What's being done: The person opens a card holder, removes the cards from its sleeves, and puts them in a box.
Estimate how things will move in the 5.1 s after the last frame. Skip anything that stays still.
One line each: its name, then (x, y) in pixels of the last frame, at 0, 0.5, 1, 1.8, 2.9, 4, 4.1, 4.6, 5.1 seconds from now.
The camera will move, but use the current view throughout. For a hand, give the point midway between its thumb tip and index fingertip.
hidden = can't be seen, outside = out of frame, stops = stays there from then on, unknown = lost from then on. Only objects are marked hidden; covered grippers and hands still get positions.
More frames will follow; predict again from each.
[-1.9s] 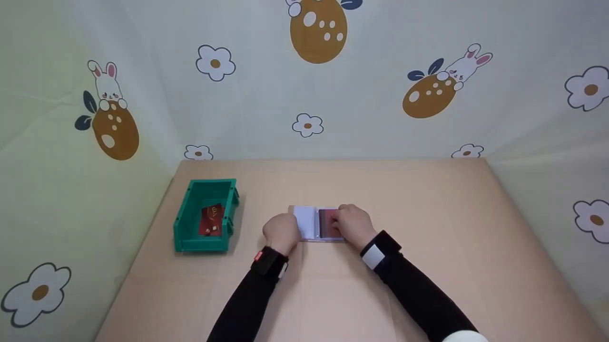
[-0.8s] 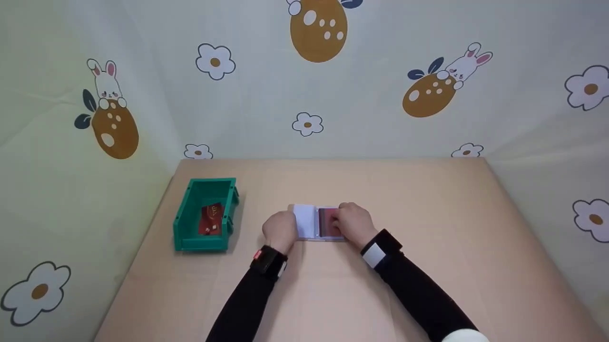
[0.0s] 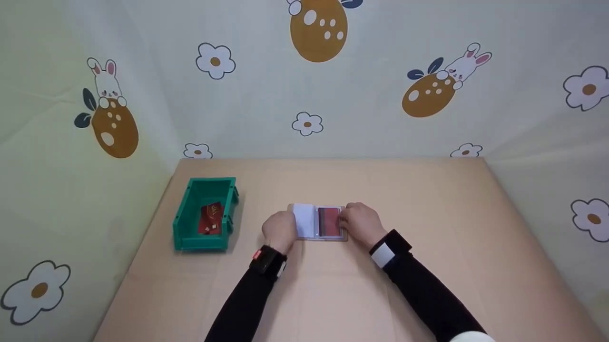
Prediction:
red card with black stripe: (329, 221) (329, 221) (329, 221) (329, 221) (327, 221) (310, 215) (307, 212) (247, 192) (206, 202)
left hand: (285, 228) (285, 227) (300, 221) (310, 226) (313, 226) (290, 220) (287, 217) (231, 201) (189, 212)

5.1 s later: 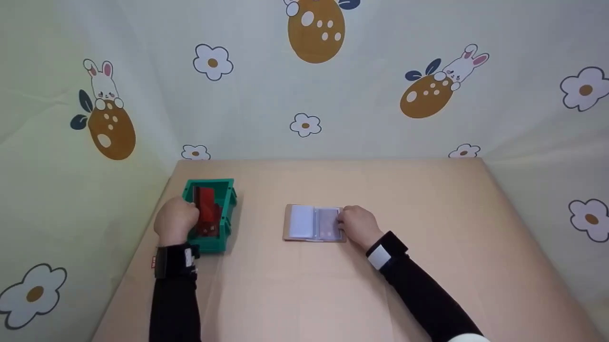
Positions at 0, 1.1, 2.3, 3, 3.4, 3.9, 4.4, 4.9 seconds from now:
red card with black stripe: (204, 204) (211, 219) stops
left hand: (187, 214) (196, 217) (292, 220) (289, 224) stops

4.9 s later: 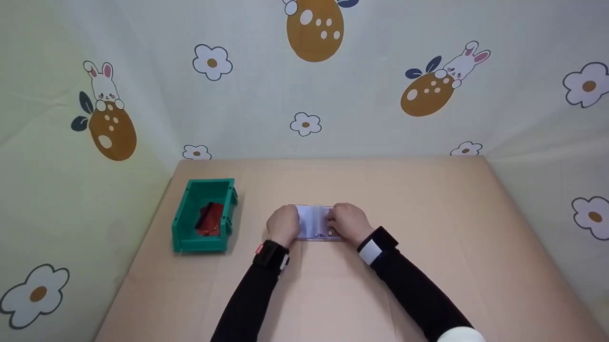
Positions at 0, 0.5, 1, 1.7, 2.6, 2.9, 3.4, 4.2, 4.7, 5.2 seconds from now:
left hand: (290, 225) (291, 225) (296, 224) (315, 231) (313, 228) (306, 228) (290, 228) (284, 233) stops

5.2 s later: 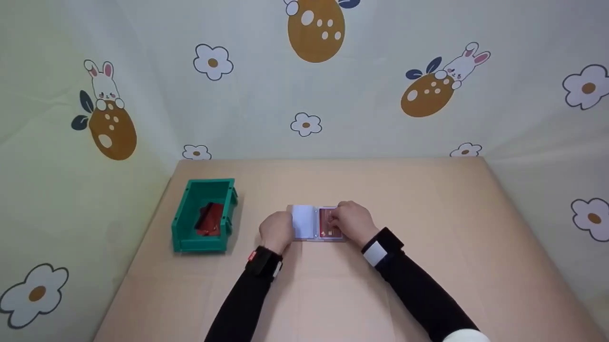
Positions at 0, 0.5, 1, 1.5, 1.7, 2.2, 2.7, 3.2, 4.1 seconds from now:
red card with gold lettering: (329, 223) (329, 223) (329, 223) (329, 223) (329, 223) (329, 223) (330, 223) (329, 222) (313, 220)
left hand: (283, 230) (283, 228) (284, 229) (307, 225) (310, 226) (310, 228) (312, 228) (315, 228) (299, 226)

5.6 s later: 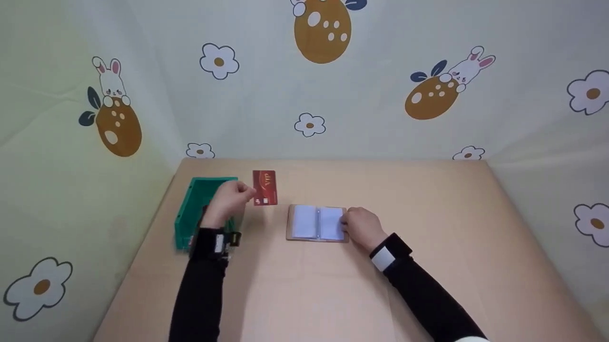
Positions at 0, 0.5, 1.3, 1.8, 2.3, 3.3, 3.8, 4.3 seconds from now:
red card with gold lettering: (265, 188) (213, 203) (213, 217) stops
left hand: (248, 198) (194, 207) (200, 211) (264, 213) (288, 226) stops
right hand: (339, 230) (339, 231) (340, 231) (339, 230) (340, 230) (338, 229) (334, 230) (325, 230)

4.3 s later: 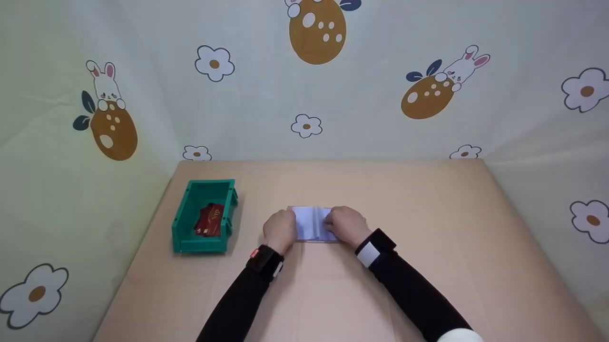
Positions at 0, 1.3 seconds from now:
left hand: (286, 229) (314, 234)

